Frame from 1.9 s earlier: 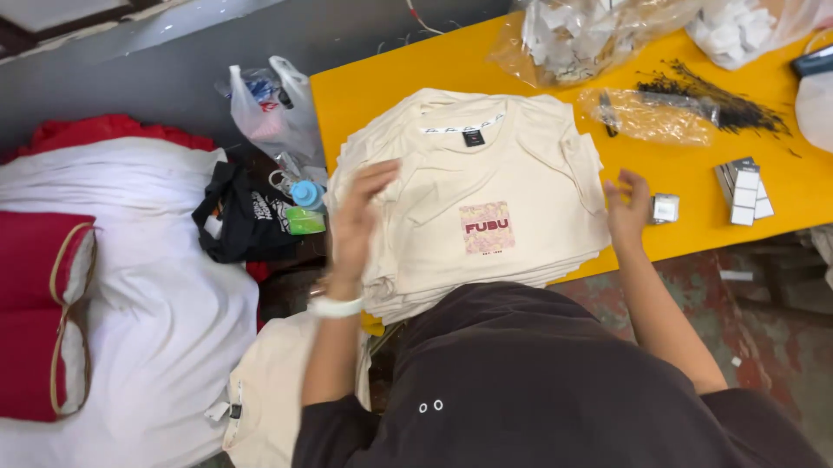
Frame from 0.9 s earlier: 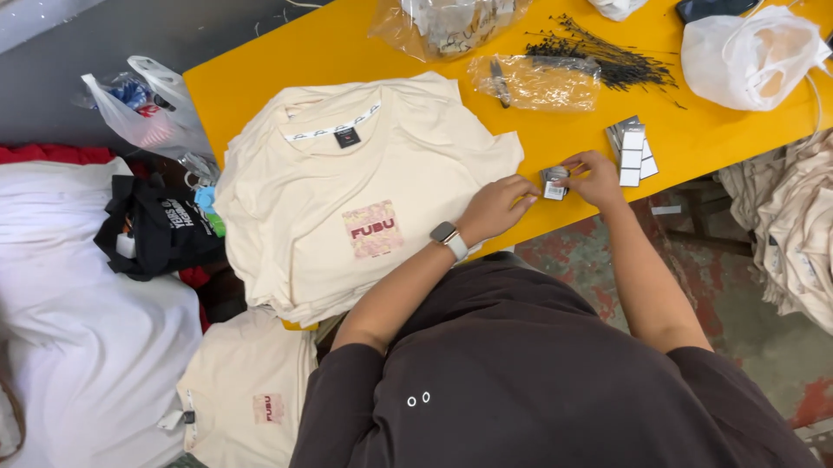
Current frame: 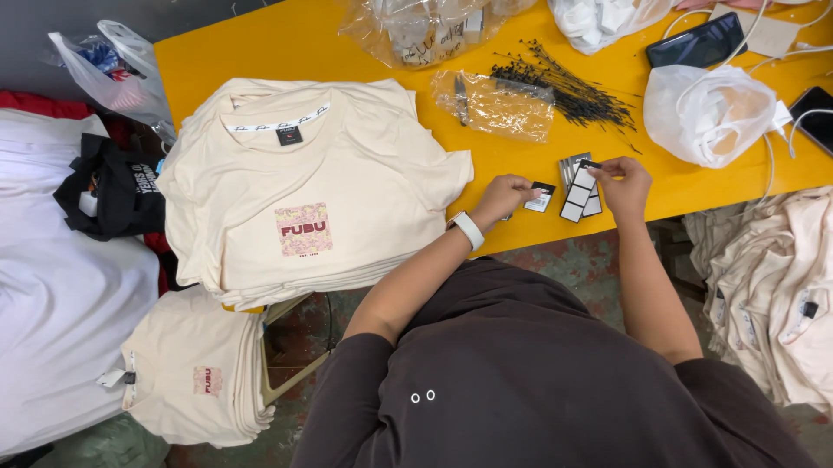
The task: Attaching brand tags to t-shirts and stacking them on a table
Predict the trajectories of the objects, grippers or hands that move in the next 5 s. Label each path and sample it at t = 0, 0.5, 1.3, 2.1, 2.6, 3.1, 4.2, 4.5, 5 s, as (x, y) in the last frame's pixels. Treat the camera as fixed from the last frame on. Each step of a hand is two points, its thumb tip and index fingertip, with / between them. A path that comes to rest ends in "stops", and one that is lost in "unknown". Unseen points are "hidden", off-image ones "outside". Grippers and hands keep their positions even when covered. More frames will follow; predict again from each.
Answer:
small barcode tag: (539, 196) (543, 180) (532, 191) (453, 194) (303, 204) (245, 207) (240, 200) stops
long black-and-white FUBU tag: (579, 191) (582, 190) (518, 210) (455, 196) (331, 216) (287, 220) (316, 210) stops
thin black tag fastener: hidden hidden (626, 152) (476, 170) (324, 189) (248, 201) (320, 147) (340, 167) (334, 164)
left hand: (540, 194)/(538, 193) (545, 178)/(542, 177) (531, 196)/(529, 175) (447, 194)/(450, 184) (302, 201)/(293, 180) (249, 206)/(243, 193) (277, 183)/(270, 165) (279, 138)/(278, 140) (279, 137)/(276, 138)
right hand: (591, 171)/(602, 164) (599, 165)/(603, 158) (632, 155)/(643, 153) (655, 38)/(672, 32) (331, 192)/(329, 185) (250, 196)/(251, 201) (311, 111)/(313, 110) (313, 131)/(315, 126) (299, 131)/(300, 128)

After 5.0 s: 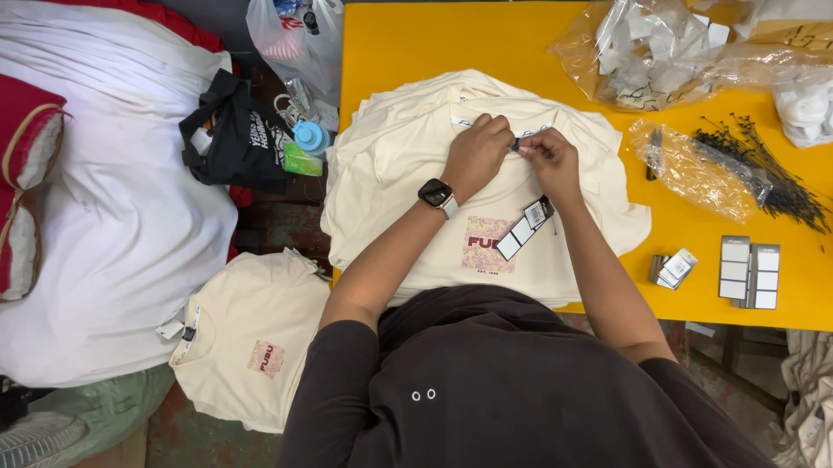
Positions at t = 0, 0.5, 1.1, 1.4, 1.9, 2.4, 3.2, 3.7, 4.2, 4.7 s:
small barcode tag: (538, 213) (538, 213) (516, 190) (506, 179) (489, 161) (481, 164) (471, 173) (486, 177) (500, 180) (513, 183)
long black-and-white FUBU tag: (522, 230) (522, 230) (536, 189) (516, 211) (513, 193) (511, 195) (504, 202) (500, 206) (510, 202) (519, 199)
thin black tag fastener: (545, 190) (538, 181) (525, 163) (522, 151) (496, 145) (494, 150) (488, 153) (486, 160) (528, 159) (523, 150)
left hand: (507, 148)/(506, 148) (506, 150)/(505, 148) (555, 212)/(557, 218) (530, 181)/(528, 169) (487, 152)/(485, 139) (488, 154)/(485, 146) (486, 151)/(483, 156) (481, 154)/(478, 165) (552, 187)/(558, 190) (518, 166)/(520, 162)
right hand: (520, 146)/(522, 142) (520, 164)/(532, 132) (494, 146)/(497, 134) (497, 127)/(495, 121) (502, 139)/(503, 143) (493, 142)/(498, 147) (492, 145)/(489, 150) (487, 155)/(486, 157) (508, 144)/(505, 138) (512, 136)/(513, 132)

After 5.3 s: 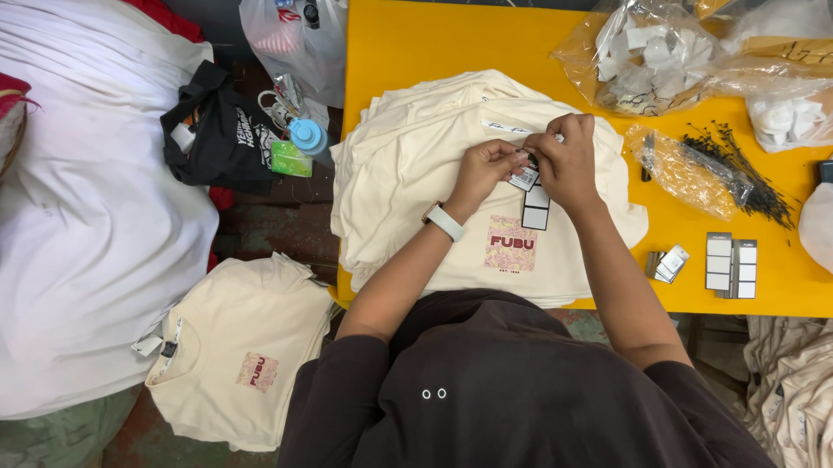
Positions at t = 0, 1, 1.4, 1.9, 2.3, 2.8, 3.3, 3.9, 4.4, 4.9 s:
cream FUBU t-shirt: (501, 205) (501, 205) (507, 208) (535, 286) (490, 340) (405, 421) (288, 291) outside (260, 451) (204, 375)
long black-and-white FUBU tag: (536, 200) (164, 315) stops
left hand: (524, 154)/(523, 151) (336, 209)/(328, 195) (396, 281)/(379, 274) (239, 393)/(243, 384) outside outside unknown
right hand: (528, 142)/(528, 145) (630, 261)/(624, 270) (669, 242)/(673, 252) unknown

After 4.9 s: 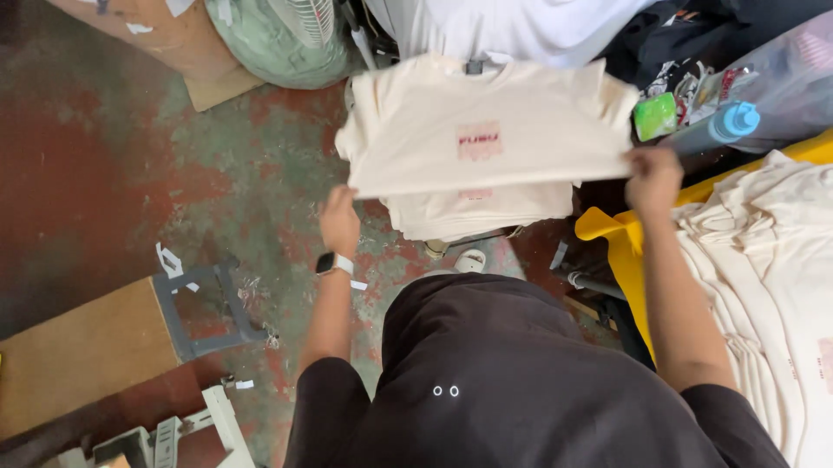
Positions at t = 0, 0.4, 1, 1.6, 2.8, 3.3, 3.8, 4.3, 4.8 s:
cream FUBU t-shirt: (484, 130) (484, 149) stops
left hand: (345, 208)/(356, 194) (439, 249)/(437, 245) (720, 346)/(726, 348) outside outside outside outside outside outside
right hand: (639, 171)/(626, 155) (564, 277)/(572, 264) outside outside outside outside outside outside outside

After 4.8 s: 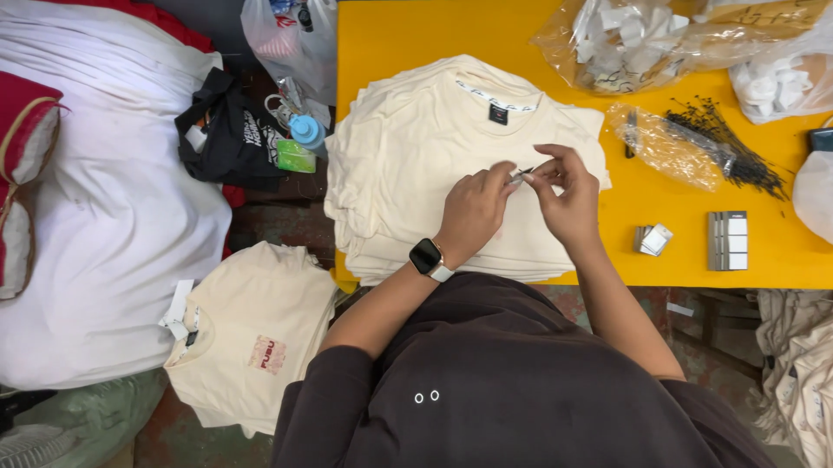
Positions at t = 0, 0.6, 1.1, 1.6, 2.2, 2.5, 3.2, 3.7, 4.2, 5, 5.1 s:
small barcode tag: (518, 175) (501, 186) (494, 164) (494, 164) (494, 164) (504, 154) (486, 138) (484, 136) (485, 141) (491, 146) (491, 147)
long black-and-white FUBU tag: (512, 183) (482, 204) (476, 176) (476, 176) (476, 176) (497, 157) (479, 160) (477, 159) (477, 162) (482, 168) (483, 168)
thin black tag fastener: (528, 170) (527, 136) (519, 148) (514, 143) (511, 148) (509, 135) (491, 106) (482, 105) stops
left hand: (509, 185)/(516, 168) (494, 184)/(502, 161) (495, 115)/(495, 118) (495, 119)/(493, 120) (499, 122)/(495, 118) (509, 187)/(525, 185) (483, 110)/(481, 108) (482, 109)/(480, 101) (481, 112)/(479, 105) (473, 110)/(482, 110) (474, 109)/(481, 109)
right hand: (526, 175)/(531, 164) (536, 109)/(540, 104) (518, 127)/(525, 106) (510, 117)/(525, 94) (514, 132)/(524, 114) (507, 115)/(508, 101) (491, 96)/(493, 90) (485, 96)/(489, 102) stops

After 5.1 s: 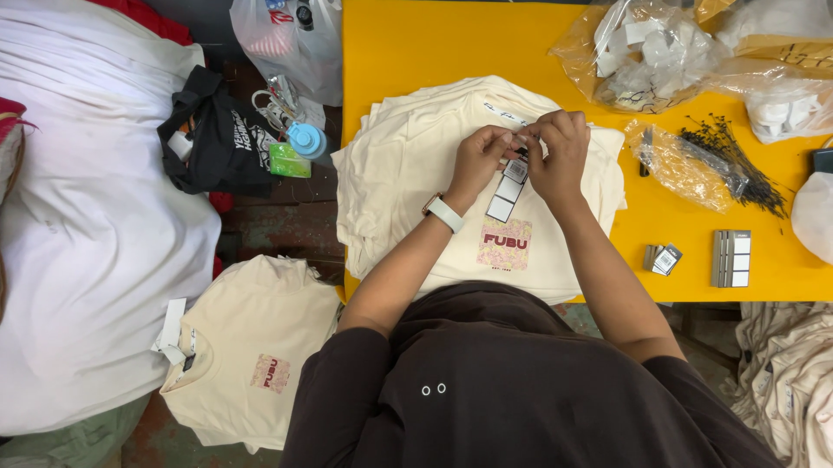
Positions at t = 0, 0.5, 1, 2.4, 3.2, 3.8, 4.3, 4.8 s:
cream FUBU t-shirt: (489, 203) (489, 203) (498, 185) (477, 329) (343, 384) (398, 445) (183, 393) (249, 370)
thin black tag fastener: (518, 137) (510, 144) (526, 154) hidden hidden hidden hidden hidden
left hand: (508, 135)/(515, 136) (501, 143)/(505, 144) (333, 177)/(328, 164) outside outside outside outside (296, 451)/(300, 448)
right hand: (522, 130)/(525, 136) (505, 136)/(509, 139) (608, 267)/(607, 274) unknown

